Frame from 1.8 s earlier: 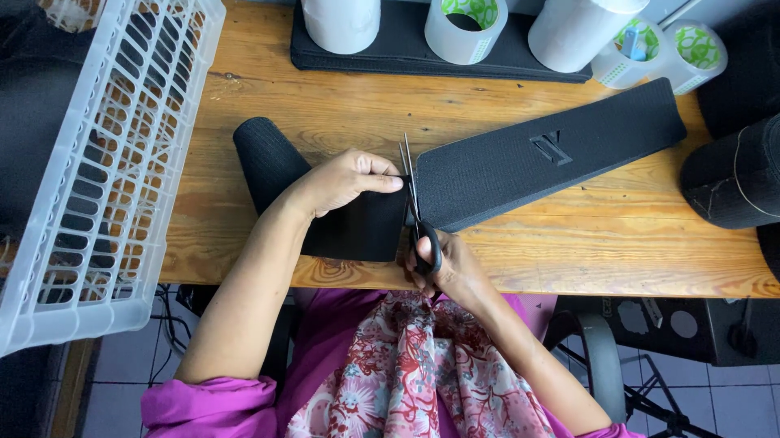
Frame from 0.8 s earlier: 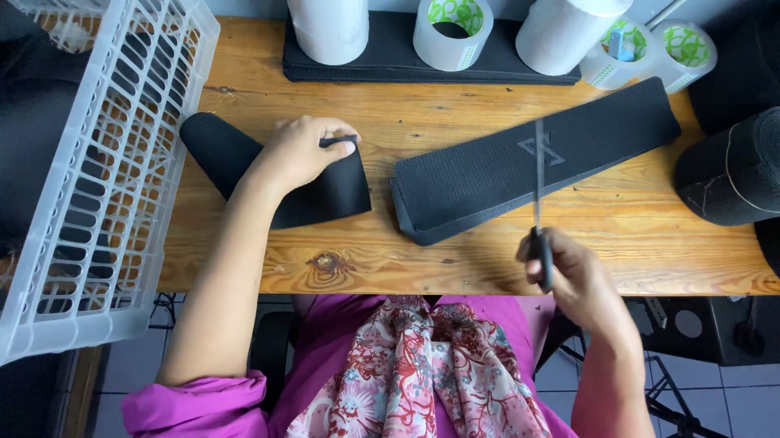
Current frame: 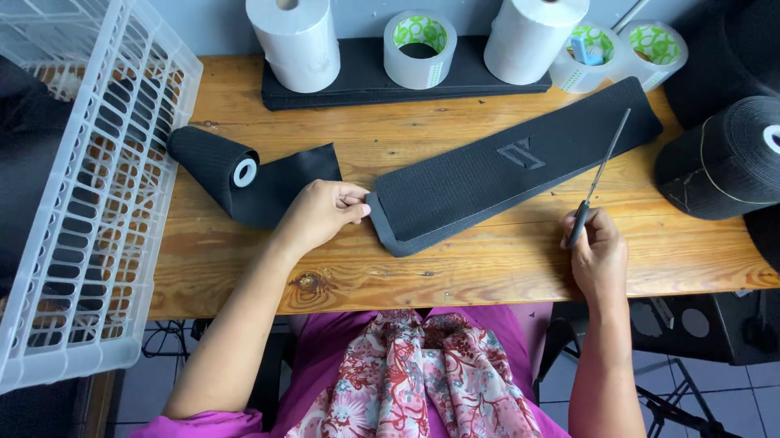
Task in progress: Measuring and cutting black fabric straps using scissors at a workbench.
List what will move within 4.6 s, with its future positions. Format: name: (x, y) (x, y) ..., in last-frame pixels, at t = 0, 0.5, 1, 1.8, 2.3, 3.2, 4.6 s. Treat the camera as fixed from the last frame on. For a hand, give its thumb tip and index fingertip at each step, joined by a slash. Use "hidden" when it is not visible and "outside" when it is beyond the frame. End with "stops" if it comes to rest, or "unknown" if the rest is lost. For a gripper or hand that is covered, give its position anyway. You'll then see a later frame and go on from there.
black-handled scissors: (590, 197) (583, 198) (519, 224) (442, 246) stops
layered black straps with logo: (514, 164) (509, 154) (503, 145) (502, 143) (509, 134) (500, 141) (495, 146)
left hand: (365, 214)/(374, 201) (348, 166)/(357, 156) (339, 142)/(344, 130) (345, 139)/(347, 127) (345, 137)/(343, 132) (347, 136)/(341, 121) (347, 133)/(332, 106)
right hand: (568, 214)/(567, 226) (562, 221)/(564, 227) (532, 250)/(543, 228) (467, 241)/(471, 224) (417, 152)/(418, 115) (409, 169)/(403, 125) (409, 156)/(410, 106)

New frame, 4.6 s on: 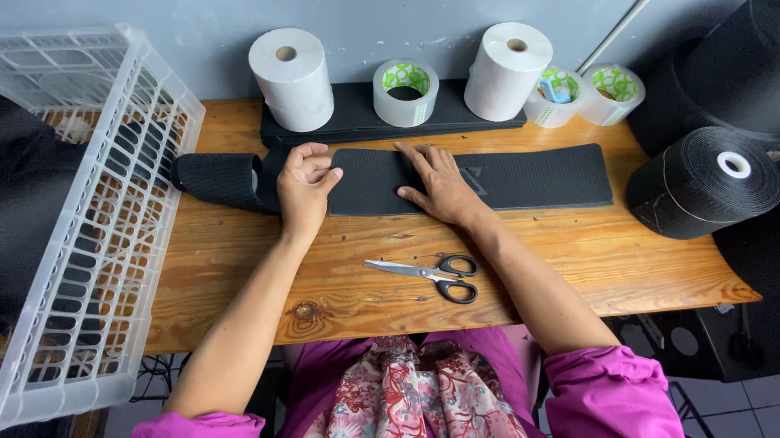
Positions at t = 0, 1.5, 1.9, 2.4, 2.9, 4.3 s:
layered black straps with logo: (475, 180) (472, 183) (457, 181) (447, 172) stops
left hand: (338, 171)/(325, 147) (341, 167)/(337, 153) (336, 168)/(326, 150) (323, 162)/(313, 143) (330, 161)/(318, 145) (324, 151)/(315, 139)
right hand: (397, 191)/(397, 145) (396, 192)/(398, 148) (472, 140)/(476, 111) (571, 150)/(583, 151) (582, 153)/(595, 146) (569, 157)/(581, 133)

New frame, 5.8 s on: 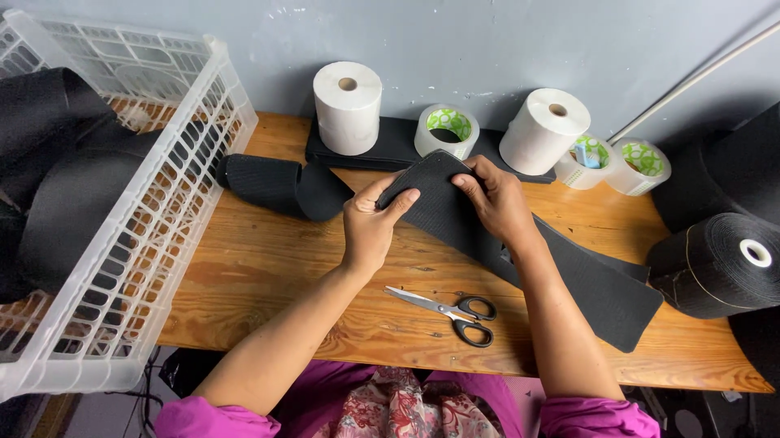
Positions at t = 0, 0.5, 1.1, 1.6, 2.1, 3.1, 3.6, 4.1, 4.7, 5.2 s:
black-handled scissors: (448, 311) (448, 311) (448, 311) (448, 311) (448, 311) (448, 311) (472, 283) (589, 245) (576, 242) (576, 242)
layered black straps with logo: (498, 248) (500, 253) (501, 254) (502, 278) (498, 278) (512, 277) (540, 276) (546, 293) (513, 279) (442, 263)
left hand: (419, 190)/(410, 173) (408, 184)/(411, 172) (419, 190)/(421, 183) (430, 199)/(431, 190) (432, 201)/(433, 189) (450, 220)/(440, 214) (463, 283)/(466, 272) (482, 227)/(477, 222) (457, 253)/(455, 252) (428, 197)/(430, 177)
right hand: (454, 177)/(457, 174) (456, 176)/(462, 175) (457, 175)/(455, 169) (462, 164)/(453, 171) (465, 162)/(456, 171) (496, 147)/(488, 158) (549, 133)/(540, 143) (522, 155)/(512, 167) (497, 135)/(491, 152) (510, 82)/(500, 108)

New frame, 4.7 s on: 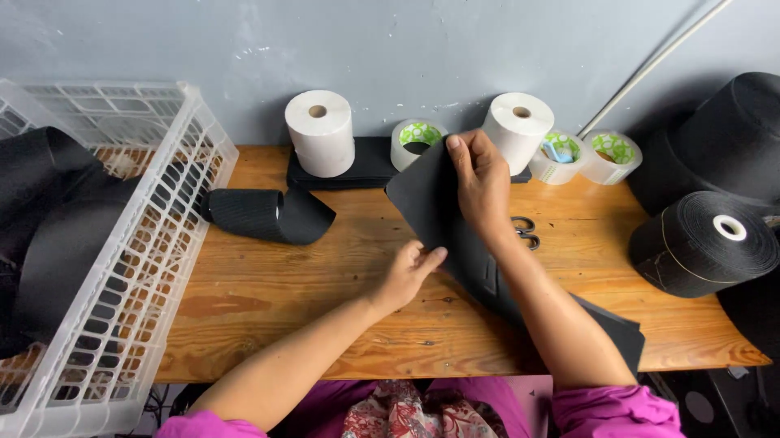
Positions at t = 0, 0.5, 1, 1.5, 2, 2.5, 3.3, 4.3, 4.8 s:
layered black straps with logo: (490, 274) (419, 267) (417, 280) (422, 278) (421, 278) (421, 278) (428, 276) (433, 276) (427, 272)
left hand: (440, 254)/(439, 253) (399, 204)/(400, 184) (408, 207)/(401, 199) (407, 173)/(401, 162) (404, 180)/(405, 170) (399, 183)/(399, 169) (399, 182)/(404, 170) (454, 171)/(455, 160) (456, 156)/(461, 150)
right hand: (454, 136)/(452, 153) (458, 85)/(453, 110) (461, 148)/(452, 163) (444, 168)/(441, 180) (460, 165)/(450, 178) (466, 166)/(457, 177) (473, 163)/(462, 174) (470, 167)/(463, 176) (467, 162)/(462, 161)

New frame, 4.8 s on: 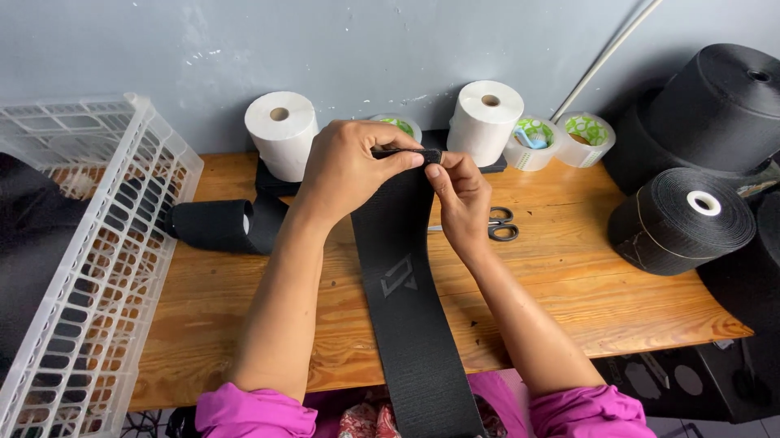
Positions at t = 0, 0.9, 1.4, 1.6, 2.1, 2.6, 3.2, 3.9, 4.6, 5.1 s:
layered black straps with logo: (400, 279) (402, 278) (392, 280) (390, 280) (402, 277) (405, 264) (406, 243) (414, 245) (423, 243) (429, 242)
left hand: (419, 158)/(423, 152) (417, 158)/(419, 143) (409, 157)/(413, 147) (407, 155)/(411, 147) (399, 136)/(401, 125) (334, 78)/(346, 97) (356, 64)/(361, 69) (411, 92)/(400, 93) (371, 95)/(383, 110) (365, 96)/(373, 113)
right hand: (434, 162)/(430, 161) (432, 163)/(430, 171) (477, 155)/(467, 155) (467, 185)/(462, 182) (402, 154)/(399, 163) (425, 98)/(419, 116) (445, 88)/(431, 100) (473, 85)/(453, 99) (482, 75)/(461, 92) (483, 75)/(463, 93)

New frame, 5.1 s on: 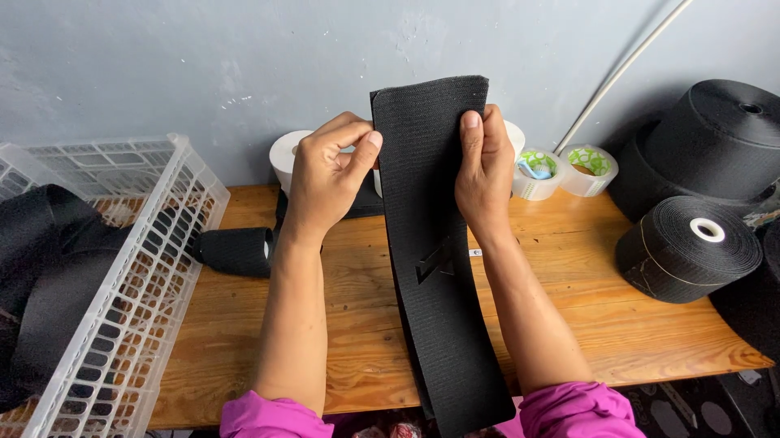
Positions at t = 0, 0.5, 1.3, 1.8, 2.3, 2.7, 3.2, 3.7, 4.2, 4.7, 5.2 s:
layered black straps with logo: (434, 263) (437, 264) (438, 262) (434, 264) (418, 264) (411, 265) (413, 275) (404, 278) (403, 285) stops
left hand: (376, 134)/(383, 148) (372, 127)/(374, 149) (374, 128)/(375, 143) (413, 127)/(405, 145) (407, 132)/(398, 122) (399, 132)/(389, 122) (371, 119)/(325, 67) (384, 145)/(383, 138) (390, 147)/(391, 142) (399, 152)/(400, 147) (406, 155)/(406, 148)
right hand: (479, 115)/(463, 130) (471, 116)/(457, 134) (469, 115)/(458, 136) (457, 123)/(447, 141) (442, 128)/(426, 138) (438, 126)/(419, 127) (411, 141)/(430, 172) (396, 164)/(384, 162) (401, 175)/(389, 169) (436, 204)/(429, 192) (506, 257)/(507, 243)

